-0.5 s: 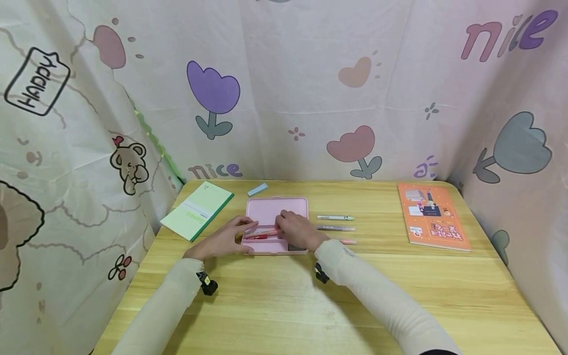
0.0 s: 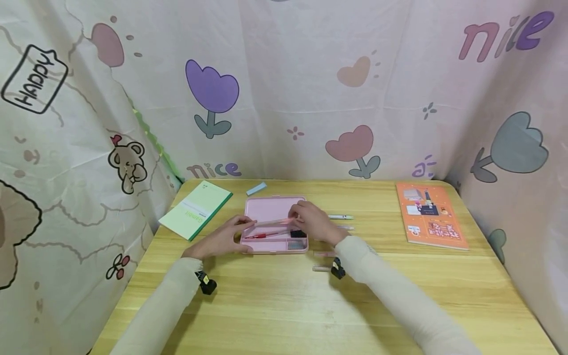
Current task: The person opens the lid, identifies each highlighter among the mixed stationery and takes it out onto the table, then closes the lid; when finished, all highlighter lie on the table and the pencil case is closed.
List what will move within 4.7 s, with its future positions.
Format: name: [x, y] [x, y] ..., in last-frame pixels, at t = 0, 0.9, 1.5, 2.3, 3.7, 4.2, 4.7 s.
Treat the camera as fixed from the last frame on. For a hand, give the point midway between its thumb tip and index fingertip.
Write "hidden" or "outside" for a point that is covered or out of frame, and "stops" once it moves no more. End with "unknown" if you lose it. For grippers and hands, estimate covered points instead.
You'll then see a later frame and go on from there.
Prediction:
slim peach-pink highlighter: [275, 222] [339, 264] [337, 283] stops
right hand: [283, 222] [355, 269] [349, 289] [349, 291] [316, 225] [292, 219] [285, 220]

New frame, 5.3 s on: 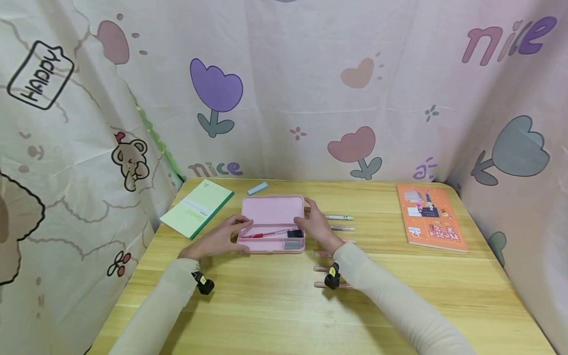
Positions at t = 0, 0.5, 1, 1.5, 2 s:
left hand: [245, 236] [227, 211] [234, 223] [240, 230] [240, 229]
right hand: [294, 208] [292, 208] [292, 226] [289, 237] [287, 237]

